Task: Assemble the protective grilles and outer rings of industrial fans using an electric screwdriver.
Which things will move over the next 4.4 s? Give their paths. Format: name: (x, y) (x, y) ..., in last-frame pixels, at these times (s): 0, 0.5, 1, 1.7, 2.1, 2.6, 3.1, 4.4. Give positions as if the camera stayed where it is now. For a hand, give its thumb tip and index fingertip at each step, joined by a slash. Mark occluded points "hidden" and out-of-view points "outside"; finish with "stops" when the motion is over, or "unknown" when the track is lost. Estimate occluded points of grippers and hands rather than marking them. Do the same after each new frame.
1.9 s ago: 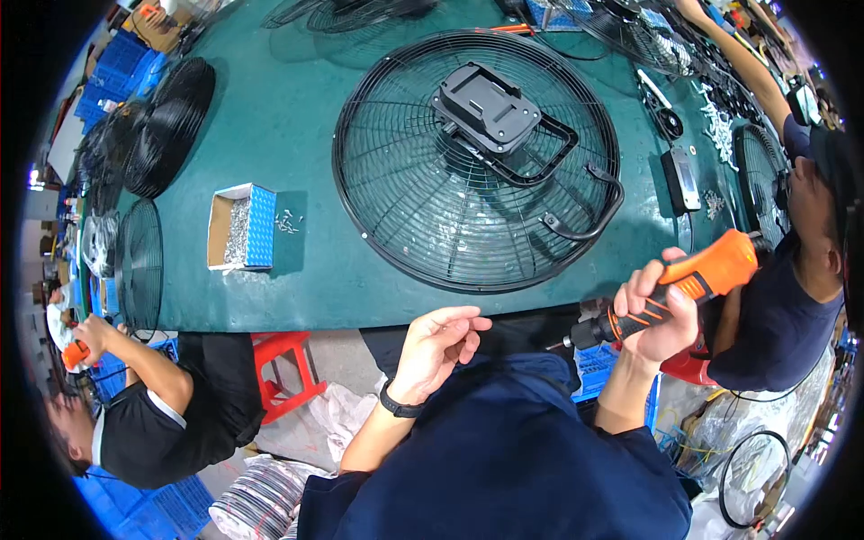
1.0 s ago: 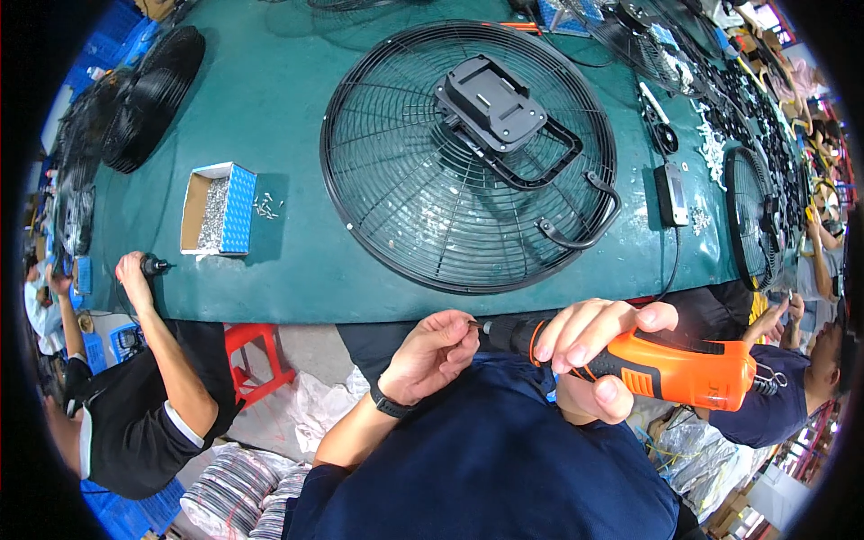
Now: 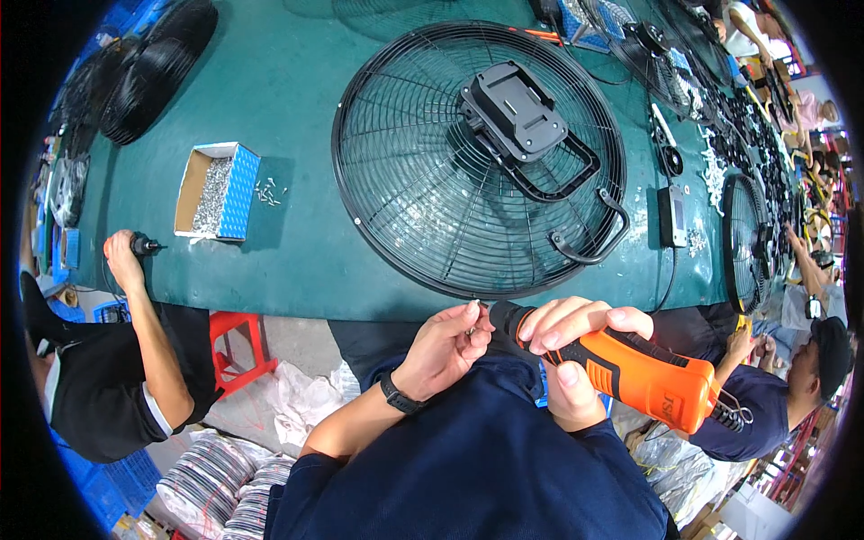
orange and black electric screwdriver: (614, 360) (599, 327) (550, 363) (637, 283) (669, 275) (723, 278) (655, 281) (629, 393)
black fan grille assembly with handle and motor bracket: (479, 159) (479, 159) (479, 159) (479, 159) (489, 159) (507, 152) (478, 149) (461, 147)
left hand: (471, 306)/(485, 314) (473, 300)/(487, 312) (470, 319)/(483, 321) (433, 320)/(452, 307) (477, 315)/(482, 318) (508, 295)/(504, 287) (374, 248)/(374, 243) (413, 297)/(428, 305)
right hand: (558, 370)/(624, 311) (531, 336)/(586, 263) (486, 358)/(501, 309) (643, 263)/(646, 240) (682, 270)/(670, 223) (763, 273)/(750, 211) (668, 277)/(645, 218) (574, 419)/(660, 353)

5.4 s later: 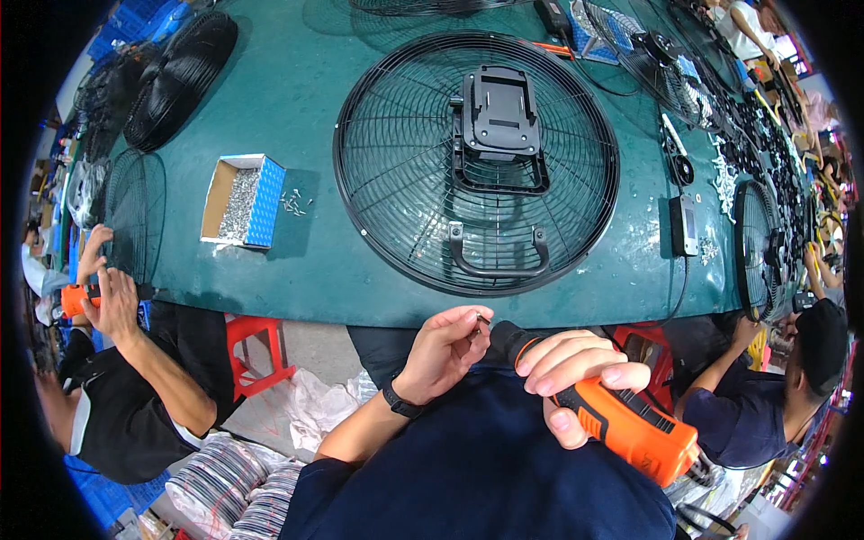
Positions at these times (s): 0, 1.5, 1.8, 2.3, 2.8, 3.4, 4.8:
orange and black electric screwdriver: (601, 401) (570, 353) (654, 348) (652, 305) (673, 288) (675, 311) (664, 416)
black fan grille assembly with handle and motor bracket: (477, 163) (477, 163) (477, 163) (477, 163) (487, 161) (495, 161) (490, 169)
left hand: (471, 310)/(489, 320) (450, 321)/(466, 314) (438, 309)/(456, 300) (459, 270)/(476, 261) (429, 251)/(419, 266) (365, 236)/(369, 216) (493, 331)/(503, 338)
right hand: (547, 416)/(612, 374) (511, 355)/(545, 307) (619, 359)/(664, 303) (616, 290)/(648, 266) (644, 278)/(672, 259) (645, 291)/(677, 276) (615, 434)/(688, 389)

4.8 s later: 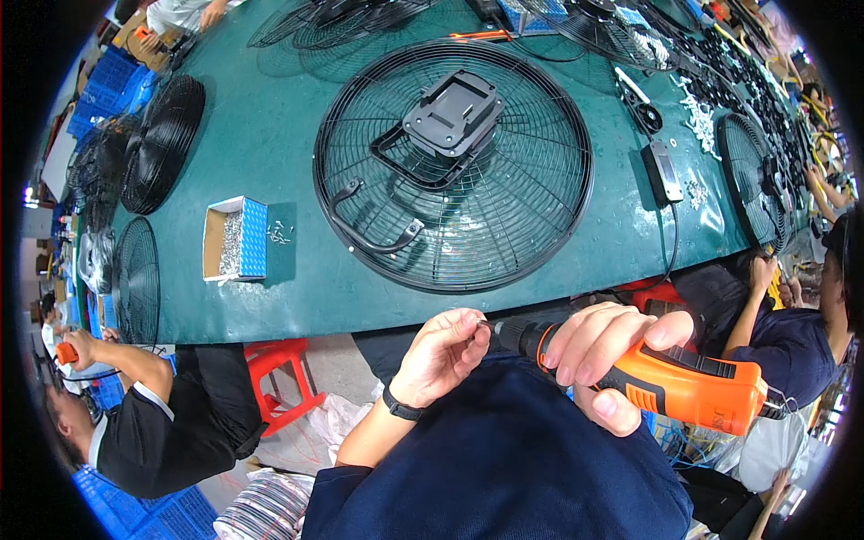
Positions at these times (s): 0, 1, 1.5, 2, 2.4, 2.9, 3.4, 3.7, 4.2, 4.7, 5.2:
orange and black electric screwdriver: (641, 370) (611, 365) (582, 354) (560, 313) (514, 301) (531, 287) (623, 226) (643, 178) (648, 177) (658, 198) (650, 214)
left hand: (469, 316)/(481, 321) (464, 312)/(476, 324) (466, 300)/(480, 308) (470, 297)/(485, 305) (460, 309)/(474, 303) (417, 294)/(427, 283) (369, 240)/(370, 224) (390, 207)/(371, 206) (364, 217)/(355, 213) (351, 193)/(344, 201) (322, 169)/(322, 159)
right hand: (592, 398)/(661, 334) (567, 392)/(632, 327) (524, 371)/(576, 311) (499, 334)/(536, 263) (458, 331)/(461, 275) (492, 320)/(475, 250) (629, 231)/(651, 162) (610, 185)/(631, 135) (594, 184)/(616, 147) (605, 222)/(609, 118) (615, 228)/(637, 166)

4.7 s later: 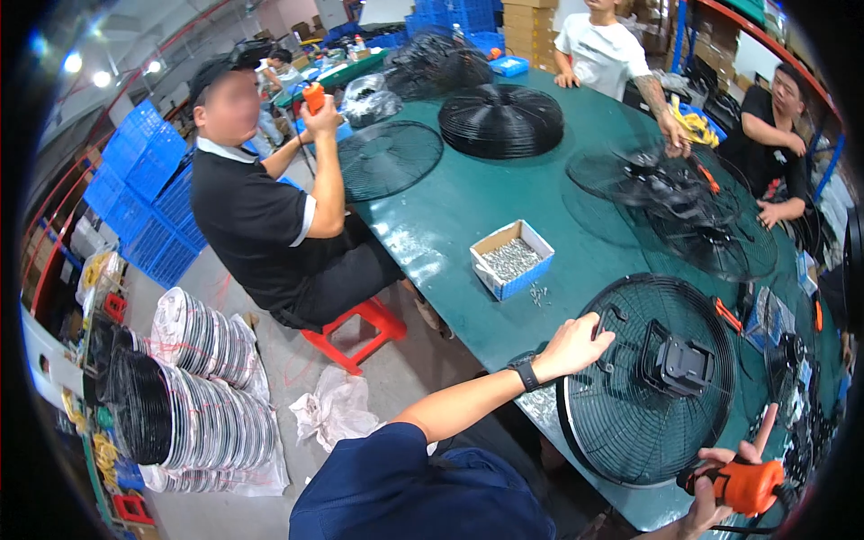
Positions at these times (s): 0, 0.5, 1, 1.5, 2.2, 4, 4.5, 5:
orange and black electric screwdriver: (732, 485) (709, 501) (701, 509) (697, 497) (668, 493) (646, 500) (652, 478) (641, 492)
left hand: (608, 337)/(595, 333) (607, 303)/(608, 295) (535, 391)/(541, 398) (560, 416)/(569, 413) (562, 435)/(572, 440) (566, 469)/(566, 485) (557, 470)/(567, 475) (563, 469)/(563, 466)
right hand: (706, 478)/(749, 433) (689, 494)/(728, 472) (687, 516)/(714, 487) (681, 504)/(721, 470) (646, 501)/(696, 464) (602, 493)/(659, 465) (604, 477)/(640, 453) (592, 488)/(636, 454)

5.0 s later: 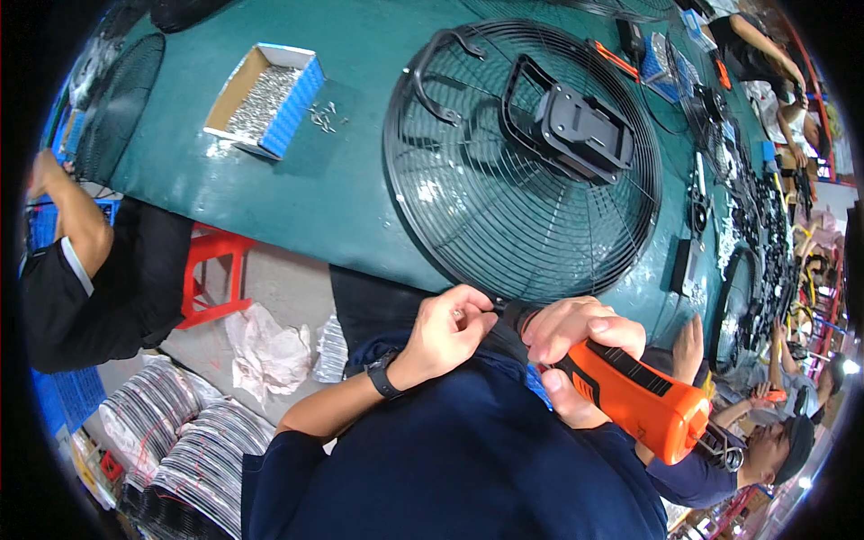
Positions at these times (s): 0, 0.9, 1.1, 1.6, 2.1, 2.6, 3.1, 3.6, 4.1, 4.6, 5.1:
orange and black electric screwdriver: (618, 381) (622, 375) (642, 349) (668, 343) (664, 334) (629, 305) (660, 315) (711, 313) (704, 308) (650, 291) (672, 315)
black fan grille assembly with handle and motor bracket: (522, 165) (522, 165) (522, 165) (522, 165) (522, 165) (522, 165) (570, 168) (613, 141) (597, 150) (553, 162) (548, 161)
left hand: (489, 315)/(487, 310) (502, 316)/(487, 304) (495, 306)/(481, 298) (337, 174)/(340, 158) (277, 77)/(286, 65) (428, 146)/(374, 91) (455, 205)/(419, 92) (545, 160)/(501, 10) (506, 204)/(463, 50) (462, 260)/(442, 158) (487, 268)/(508, 217)
right hand: (542, 375)/(592, 331) (557, 376)/(612, 331) (604, 364)/(657, 304) (659, 344)/(675, 307) (651, 336)/(669, 300) (616, 308)/(627, 282) (640, 325)/(655, 294) (702, 307)/(727, 278) (687, 306)/(714, 278) (639, 285)/(652, 269) (673, 310)/(680, 286)

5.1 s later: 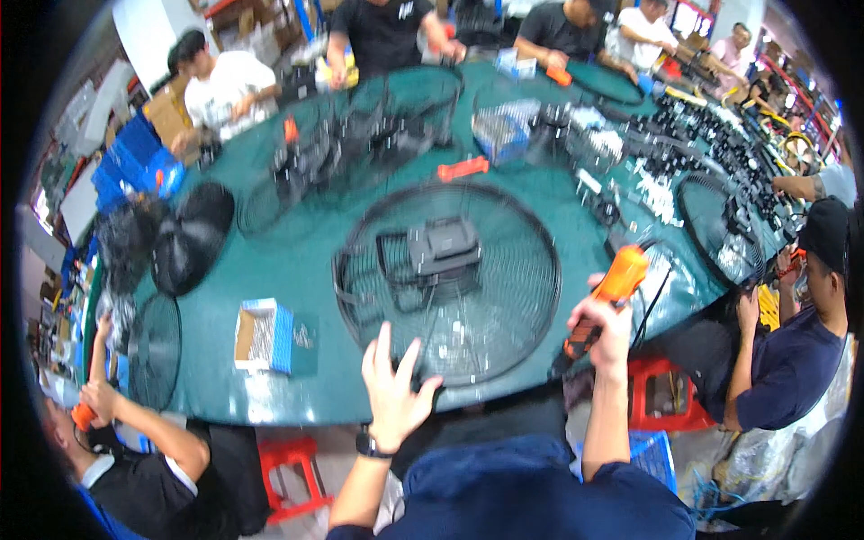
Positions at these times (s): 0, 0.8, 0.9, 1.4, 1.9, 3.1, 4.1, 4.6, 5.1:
orange and black electric screwdriver: (603, 306) (539, 367) (535, 363) (533, 356) (536, 357) (636, 325) (655, 311) (652, 310) (628, 298)
left hand: (438, 381)/(418, 343) (480, 385)/(452, 336) (479, 386)/(452, 336) (476, 389)/(454, 336) (472, 387)/(465, 344) (463, 381)/(464, 378) (639, 423)/(677, 405) (458, 388)/(464, 363) (254, 331)/(255, 324)
right hand: (596, 303)/(594, 280) (614, 410)/(518, 322) (610, 409)/(515, 320) (596, 401)/(506, 333) (603, 403)/(505, 327) (651, 353)/(620, 297) (684, 314)/(648, 286) (691, 306)/(652, 275) (670, 296)/(629, 264)

